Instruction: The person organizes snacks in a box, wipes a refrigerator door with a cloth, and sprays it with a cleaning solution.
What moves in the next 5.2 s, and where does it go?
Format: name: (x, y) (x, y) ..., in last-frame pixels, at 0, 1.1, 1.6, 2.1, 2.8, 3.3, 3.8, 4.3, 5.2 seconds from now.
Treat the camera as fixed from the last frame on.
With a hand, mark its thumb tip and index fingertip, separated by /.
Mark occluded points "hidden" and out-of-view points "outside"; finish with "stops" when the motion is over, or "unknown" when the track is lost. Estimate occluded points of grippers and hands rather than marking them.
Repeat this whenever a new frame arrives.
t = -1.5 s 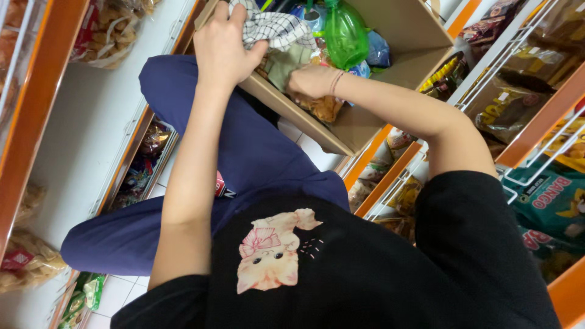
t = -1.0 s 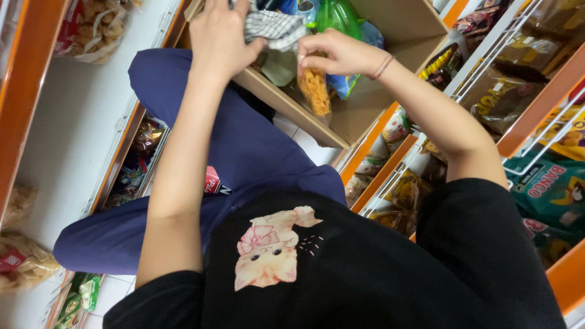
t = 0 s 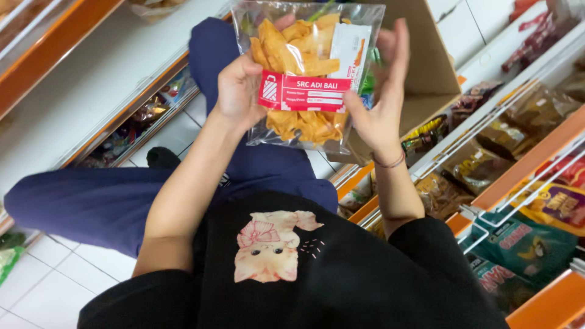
clear bag of yellow chips with red label: (305, 78) (163, 100) outside outside outside outside outside hidden hidden
open cardboard box: (393, 64) (393, 64) (393, 64) (393, 64) (393, 64) (393, 64) (393, 64) (393, 64) (378, 54)
left hand: (259, 67)/(294, 26) (37, 219)/outside outside outside outside outside (29, 168)/outside (299, 101)/(312, 72) (332, 54)/(338, 46)
right hand: (340, 95)/(388, 33) (73, 207)/(31, 158) outside outside outside outside (37, 155)/outside (349, 137)/(367, 98) (371, 107)/(374, 98)

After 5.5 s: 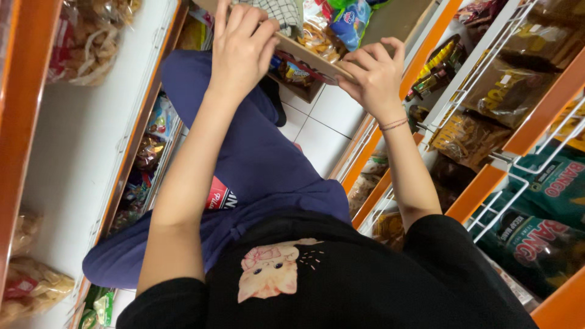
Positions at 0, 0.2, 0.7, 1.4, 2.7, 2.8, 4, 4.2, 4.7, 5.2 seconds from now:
open cardboard box: (324, 18) outside outside outside stops
green spray bottle: outside outside outside outside outside outside (350, 93) (317, 131) (135, 216) outside
white checkered cloth: (276, 13) (276, 13) (276, 13) (276, 13) (276, 13) (276, 13) outside (321, 4) (124, 52) outside
pale green cloth: hidden outside outside (292, 1) outside outside (381, 55) (346, 76) (104, 149) outside
left hand: (274, 41)/(273, 29) (285, 25)/(274, 20) outside (285, 29)/outside outside outside (326, 19)/outside (270, 87)/(261, 39) (93, 272)/(10, 273) unknown
right hand: (343, 78)/(344, 68) (339, 77)/(340, 63) (340, 80)/(345, 58) outside outside outside (339, 61)/(349, 60) (290, 100)/(298, 76) (85, 223)/(75, 159) outside

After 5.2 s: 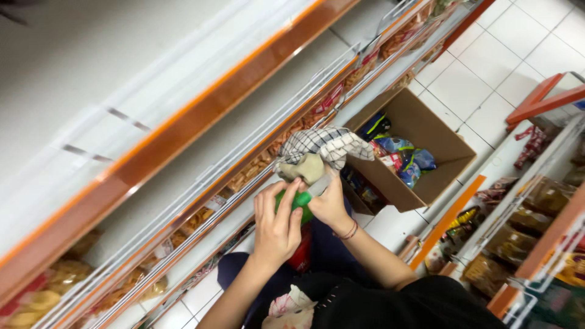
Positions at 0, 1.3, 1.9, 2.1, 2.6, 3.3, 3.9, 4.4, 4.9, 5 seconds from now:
green spray bottle: (296, 202) outside outside outside outside outside outside outside outside outside
white checkered cloth: (324, 144) outside outside outside outside outside outside outside outside outside
pale green cloth: (304, 168) outside outside outside outside outside outside outside outside outside
left hand: (300, 208)/(299, 181) outside outside outside outside outside outside outside outside outside
right hand: (299, 182)/(303, 165) outside outside outside outside outside outside outside outside outside

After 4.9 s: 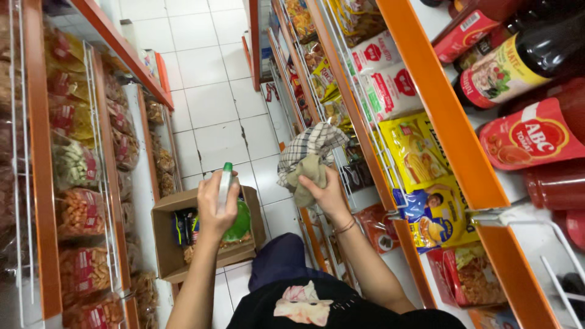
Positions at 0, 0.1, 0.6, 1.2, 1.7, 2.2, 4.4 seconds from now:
green spray bottle: (233, 213) (237, 208) (223, 109) outside outside outside outside
white checkered cloth: (311, 146) (310, 139) (285, 76) outside outside outside outside
pale green cloth: (307, 178) (306, 172) (287, 109) outside outside outside outside
left hand: (234, 184)/(234, 173) (237, 179)/(237, 167) (215, 84)/(214, 70) outside outside outside outside
right hand: (302, 177)/(303, 171) (300, 171)/(300, 165) (282, 105)/(283, 99) outside outside outside outside

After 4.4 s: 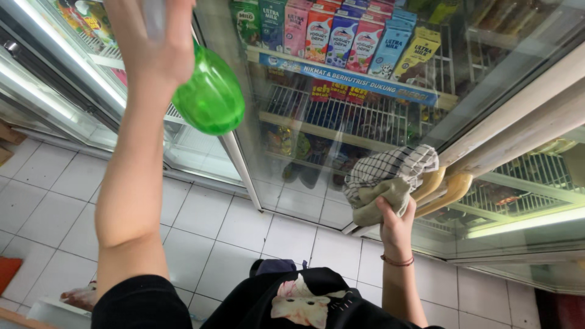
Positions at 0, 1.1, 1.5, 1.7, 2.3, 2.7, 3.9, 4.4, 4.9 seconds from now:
green spray bottle: (201, 84) (339, 216) (340, 249) (328, 250) (211, 240) (71, 321) outside outside outside
white checkered cloth: (389, 167) (451, 224) (441, 221) (434, 218) (319, 187) (175, 208) outside outside outside
pale green cloth: (381, 200) (440, 256) (434, 252) (428, 251) (330, 217) (206, 222) (134, 325) outside outside
left hand: outside/(181, 5) (337, 202)/(325, 189) (368, 243)/(354, 224) (354, 239)/(340, 223) (238, 222)/(228, 220) (145, 293)/(139, 291) outside outside outside
right hand: (380, 199)/(385, 188) (440, 253)/(447, 244) (434, 251)/(440, 240) (430, 249)/(436, 238) (327, 214)/(330, 204) (200, 223)/(199, 212) outside outside outside

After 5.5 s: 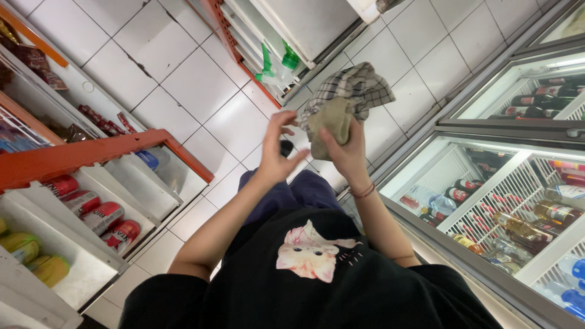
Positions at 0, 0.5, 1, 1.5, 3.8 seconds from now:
white checkered cloth: (352, 90) (349, 85) (343, 28) (329, 28) hidden
pale green cloth: (330, 126) (233, 71) (282, 112) (317, 109) outside
left hand: (307, 150)/(292, 116) (242, 105)/(234, 76) (287, 143)/(268, 100) (310, 154)/(311, 92) outside
right hand: (322, 134)/(330, 118) (345, 111)/(369, 89) (337, 64)/(357, 47) (352, 107)/(339, 82) unknown

